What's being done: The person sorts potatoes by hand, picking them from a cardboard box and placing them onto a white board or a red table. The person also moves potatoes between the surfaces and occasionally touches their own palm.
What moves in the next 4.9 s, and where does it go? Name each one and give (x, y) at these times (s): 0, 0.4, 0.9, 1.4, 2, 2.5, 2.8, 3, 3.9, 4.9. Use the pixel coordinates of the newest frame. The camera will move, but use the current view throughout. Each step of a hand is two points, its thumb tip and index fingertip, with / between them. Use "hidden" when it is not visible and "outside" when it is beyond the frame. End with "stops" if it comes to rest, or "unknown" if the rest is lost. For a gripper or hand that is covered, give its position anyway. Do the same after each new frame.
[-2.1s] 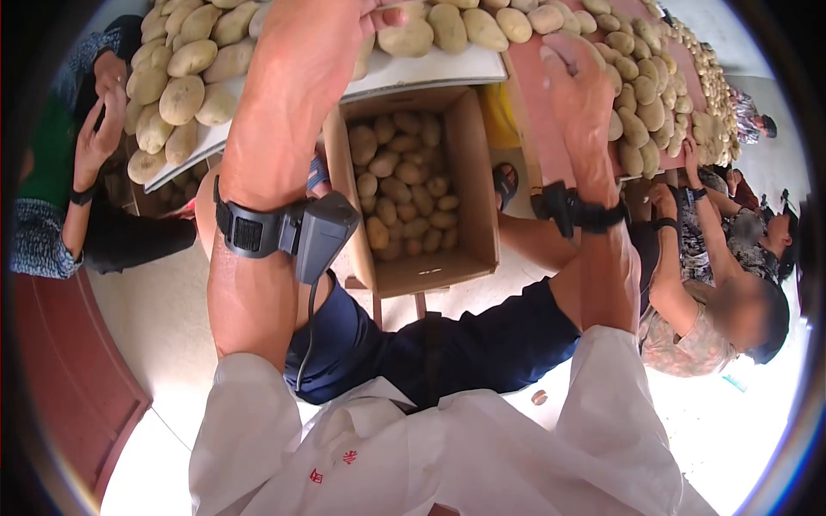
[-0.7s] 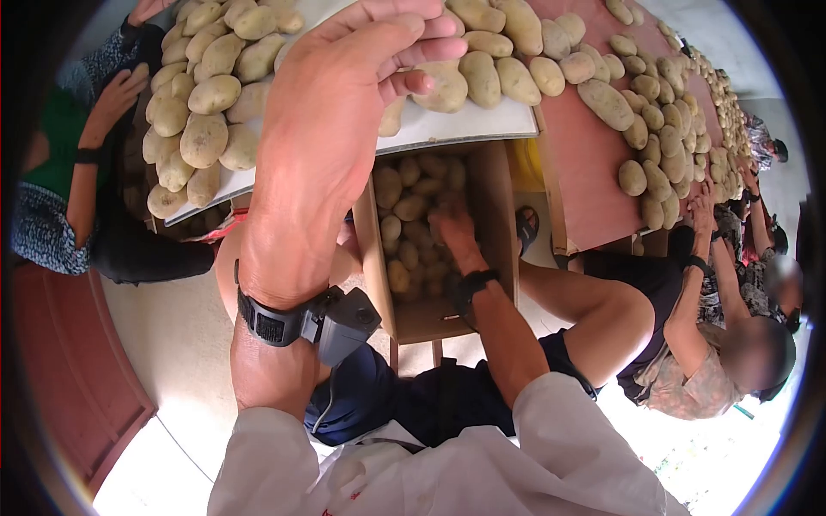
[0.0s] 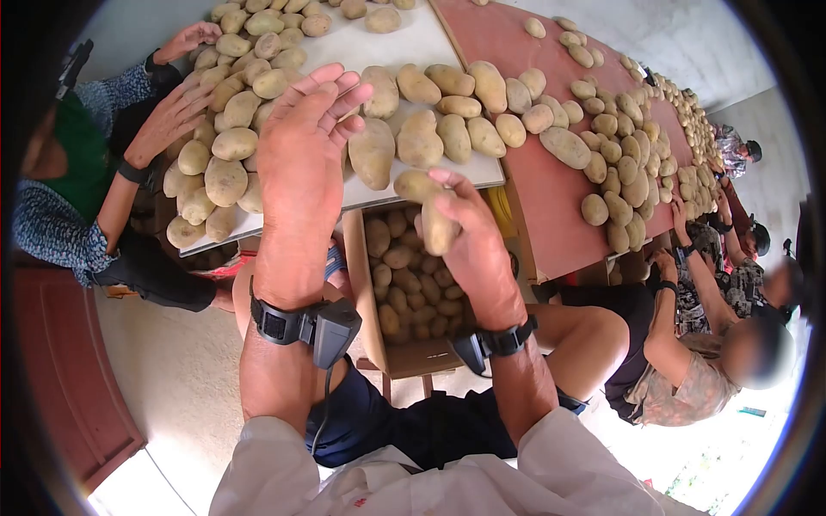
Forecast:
oblong yellowish potato: (417, 186) (398, 113) stops
tapered tan potato: (439, 226) (435, 114) (451, 100) stops
oval tan potato: hidden hidden hidden hidden hidden (400, 266) (442, 251) (528, 195) (540, 152) (540, 152)
left hand: (328, 88)/(336, 72) (320, 85)/(327, 71) (325, 85)/(335, 71) (341, 85)/(350, 75) (354, 92)/(360, 77) (355, 90)/(363, 77) (352, 90)/(365, 78) (355, 90)/(365, 79) (350, 93)/(360, 81) (368, 91)/(377, 79)
right hand: (447, 197)/(433, 176) (433, 90)/(429, 86) (476, 117)/(480, 102) (426, 267)/(427, 255) (397, 261)/(409, 247) (397, 256)/(407, 254) (434, 255)/(449, 234) (534, 194)/(532, 187) (542, 192)/(539, 191) (406, 285)/(413, 283)

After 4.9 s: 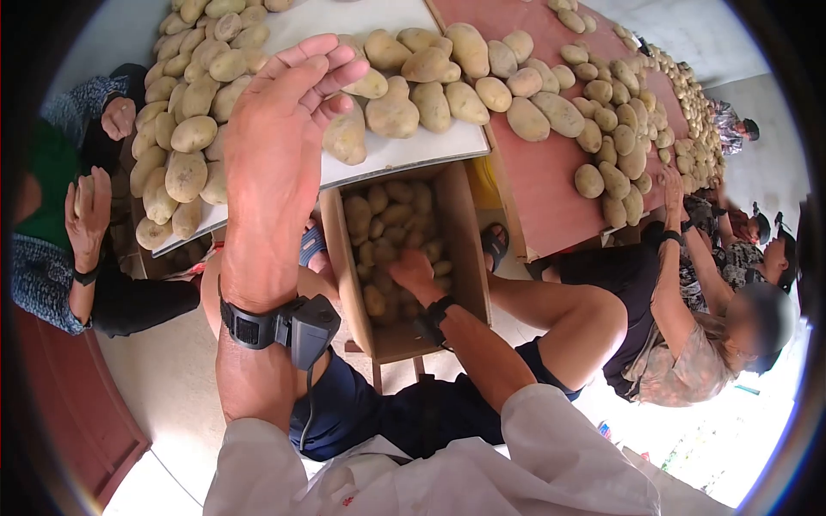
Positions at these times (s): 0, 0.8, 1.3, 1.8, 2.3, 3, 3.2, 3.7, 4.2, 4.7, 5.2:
rounded tan potato: hidden (555, 186) (561, 153) stops
large oblong potato: hidden hidden hidden hidden hidden hidden hidden (380, 233) (493, 154) (512, 59) (513, 67)
left hand: (317, 58)/(331, 44) (316, 59)/(330, 44) (322, 61)/(335, 47) (314, 59)/(327, 46) (319, 56)/(339, 46) (314, 66)/(344, 46) (318, 69)/(347, 43) (331, 61)/(344, 47) (334, 60)/(346, 45) (330, 55)/(343, 43) (312, 56)/(328, 43)
right hand: (390, 265)/(398, 262) (567, 189)/(545, 188) (563, 167)/(542, 167) (518, 196)/(508, 188) (405, 269)/(405, 267) (351, 225)/(353, 228) (353, 232)/(356, 234) (385, 248)/(380, 246) (499, 174)/(485, 165) (519, 80)/(549, 63) (484, 155)/(484, 140)

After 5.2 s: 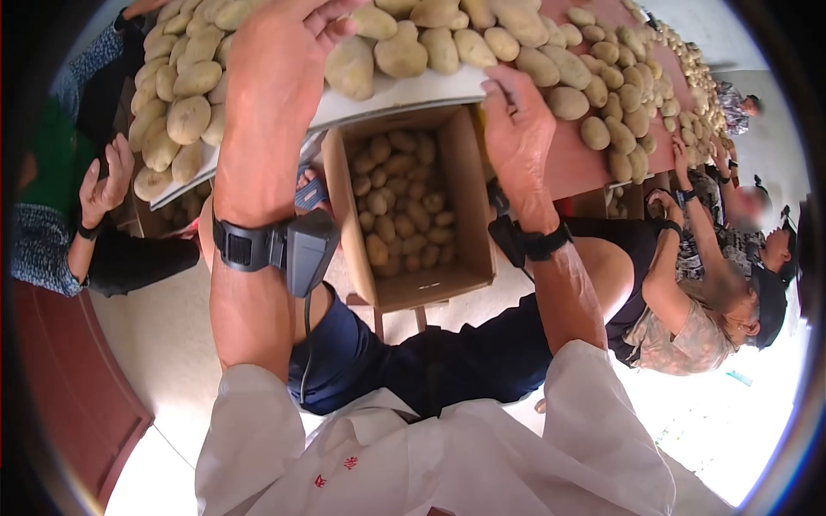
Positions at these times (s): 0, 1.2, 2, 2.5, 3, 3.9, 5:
long tan potato: hidden hidden (431, 162) (579, 52) (538, 6) hidden (542, 4)
right hand: (491, 92)/(491, 78) (377, 226)/(386, 189) (435, 156)/(429, 142) (593, 45)/(593, 42) (549, 4)/(555, 3) (404, 181)/(402, 171) (390, 200)/(390, 187)

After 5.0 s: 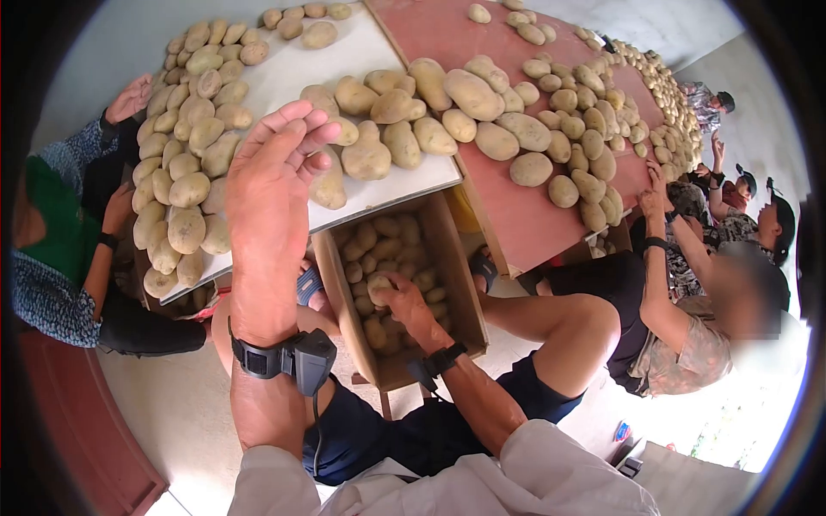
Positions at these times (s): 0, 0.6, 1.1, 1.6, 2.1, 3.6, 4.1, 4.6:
medium tan potato: (381, 289) (514, 177) (527, 131) stops
pale yellow oblong potato: (374, 333) (374, 333) (374, 333) (374, 333) hidden (524, 233) (499, 183) (494, 180)
right hand: (377, 291)/(377, 277) (510, 178)/(513, 169) (528, 130)/(533, 121) (396, 290)/(394, 283) (366, 335)/(374, 329) (525, 231)/(525, 220) (504, 199)/(518, 192) (496, 234)/(502, 227)

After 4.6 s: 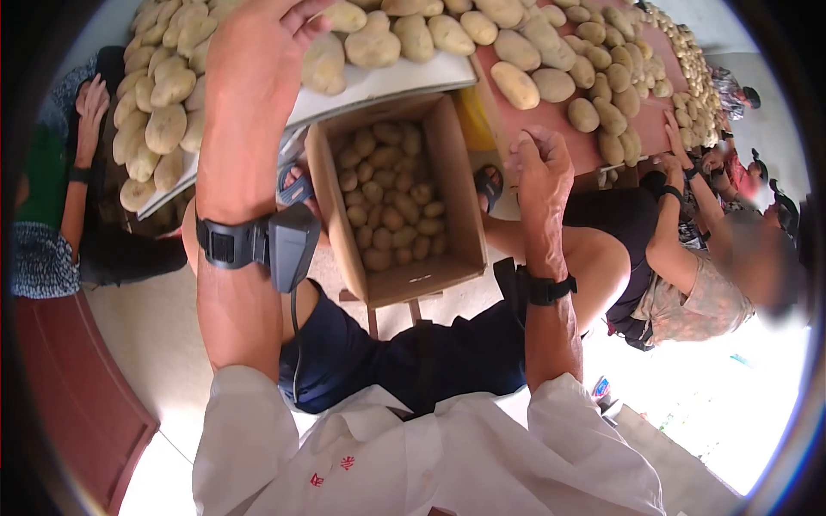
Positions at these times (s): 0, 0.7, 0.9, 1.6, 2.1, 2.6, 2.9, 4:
right hand: (514, 137)/(520, 133) (409, 209)/(417, 182) (406, 209)/(416, 180) (405, 207)/(404, 184) (406, 207)/(403, 183) (383, 217)/(386, 196) (371, 223)/(372, 204) (422, 158)/(420, 139)

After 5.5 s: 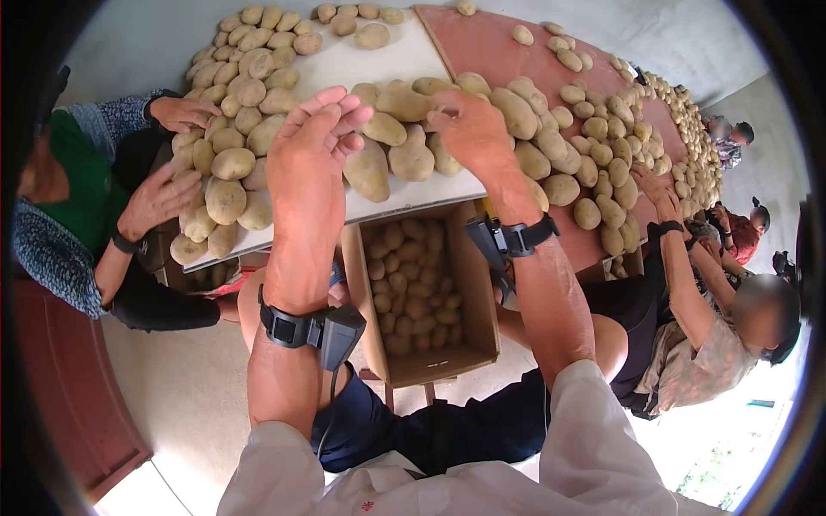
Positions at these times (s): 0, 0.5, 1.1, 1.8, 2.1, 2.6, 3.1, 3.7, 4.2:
plump tan potato: hidden hidden hidden (407, 298) (439, 285) (570, 248) (587, 242) stops
left hand: (329, 107)/(340, 94) (338, 105)/(346, 93) (358, 111)/(362, 96) (350, 110)/(359, 97) (347, 111)/(354, 96) (352, 110)/(358, 97) (354, 110)/(360, 98) (354, 107)/(360, 94) (359, 105)/(370, 98)
right hand: (435, 115)/(436, 107) (434, 259)/(431, 256) (410, 303)/(410, 295) (413, 293)/(411, 283) (466, 291)/(451, 263) (583, 268)/(588, 243) (581, 260)/(601, 239) (586, 270)/(606, 262) (439, 299)/(437, 289)

